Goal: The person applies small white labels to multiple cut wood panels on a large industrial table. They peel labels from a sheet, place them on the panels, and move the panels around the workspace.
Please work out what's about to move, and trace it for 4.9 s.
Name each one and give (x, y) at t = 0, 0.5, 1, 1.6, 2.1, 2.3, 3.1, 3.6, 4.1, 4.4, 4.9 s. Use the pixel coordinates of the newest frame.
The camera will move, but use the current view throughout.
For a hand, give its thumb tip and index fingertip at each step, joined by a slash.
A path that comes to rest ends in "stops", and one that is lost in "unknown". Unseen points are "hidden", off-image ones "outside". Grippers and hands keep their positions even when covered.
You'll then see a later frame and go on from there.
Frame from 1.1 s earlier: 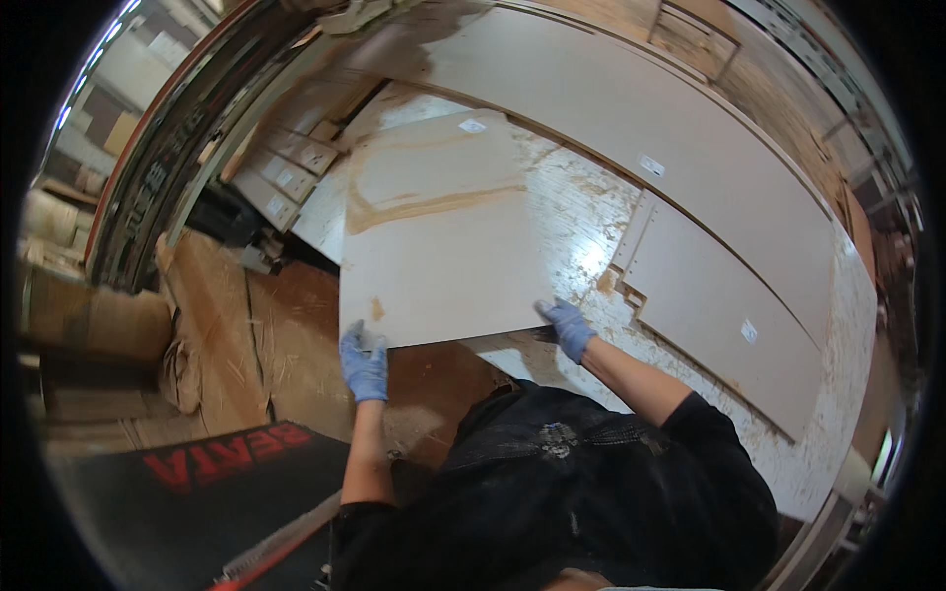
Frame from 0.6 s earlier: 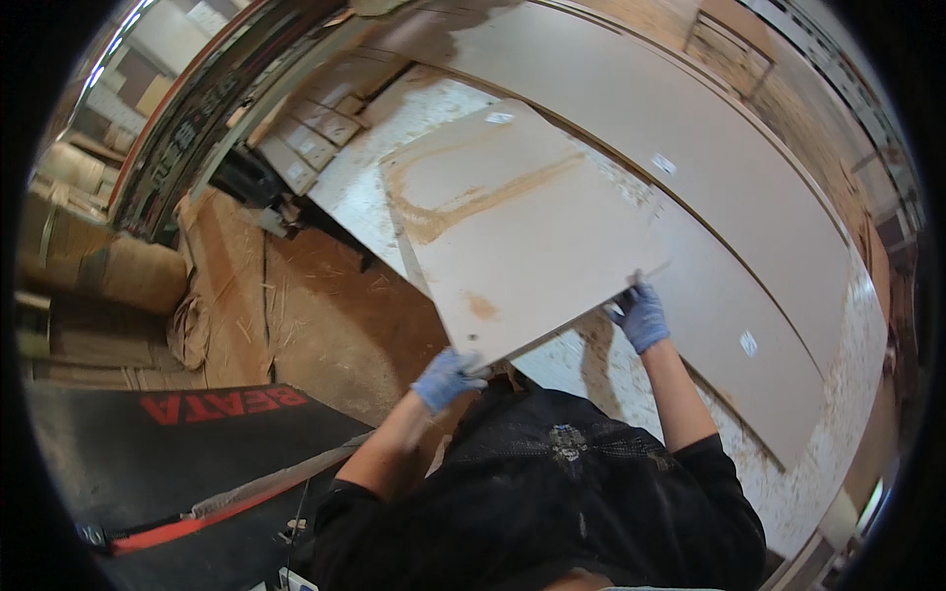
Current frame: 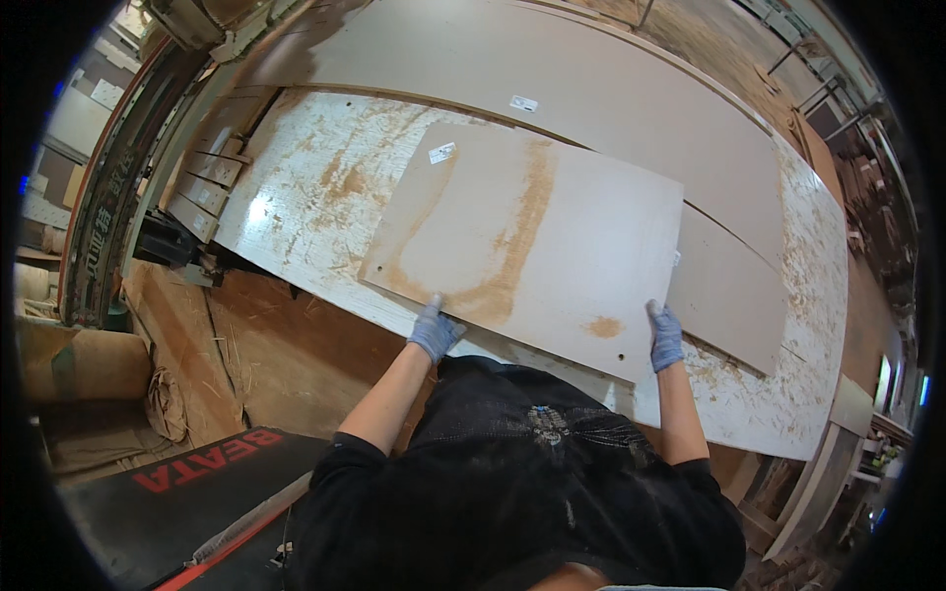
large beige panel with sawdust streaks: (529, 244) (606, 255) (603, 260) (588, 247) (573, 210) stops
bunch of narrow drilled wood strips: (204, 192) (204, 192) (204, 192) (204, 192) (204, 192) (204, 192) (203, 193) (199, 186) (198, 212) stops
left hand: (440, 293)/(457, 301) (541, 325)/(545, 343) (460, 276)/(475, 280) (324, 315)/(340, 306) (289, 340)/(295, 333) (279, 311)/(291, 302) (209, 223)/(212, 224) (211, 210)/(228, 207) (214, 214)/(224, 214) stops
right hand: (650, 299)/(647, 298) (709, 341)/(712, 338) (667, 359)/(651, 349) (550, 312)/(537, 309) (492, 289)/(475, 287) (433, 266)/(420, 275) (247, 170)/(260, 172) (227, 180)/(238, 178) (229, 159)/(237, 146) (228, 158)/(233, 147) (234, 153)/(239, 150)

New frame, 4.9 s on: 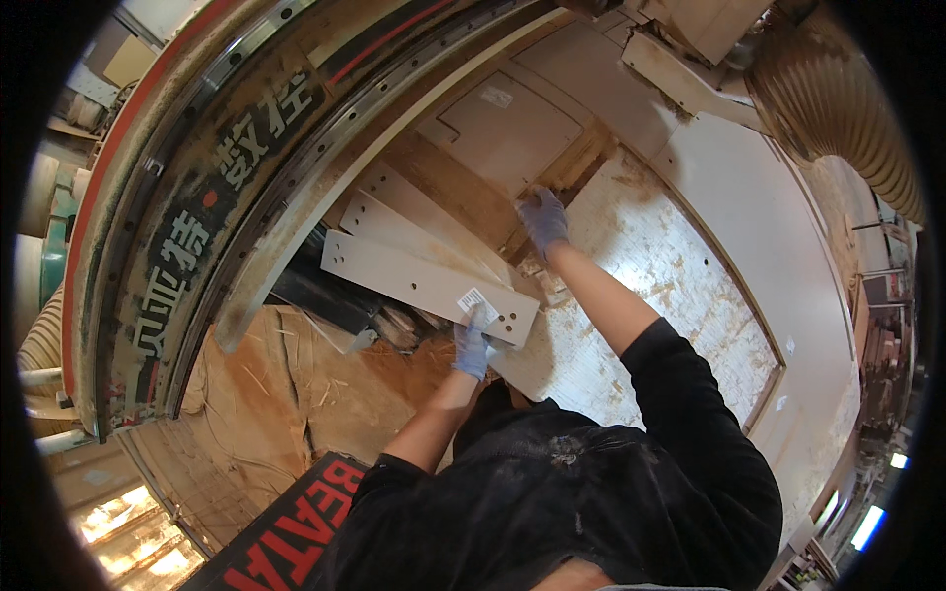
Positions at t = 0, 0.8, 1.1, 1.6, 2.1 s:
bunch of narrow drilled wood strips: (429, 275) (430, 273) (426, 240) (433, 235) (475, 274)
notched beige panel with label: (506, 130) (499, 130) (504, 150) (523, 141) (684, 323)
small wood offcut: (529, 198) (559, 282) (559, 282) (559, 282) hidden
left hand: (479, 307)/(481, 298) (485, 312)/(480, 303) (469, 288)/(454, 271) (464, 283)/(447, 263) (485, 341)/(481, 320)
right hand: (525, 202)/(529, 198) (536, 139)/(561, 117) (550, 171)/(572, 154) (571, 151)/(574, 147) (691, 378)/(683, 367)

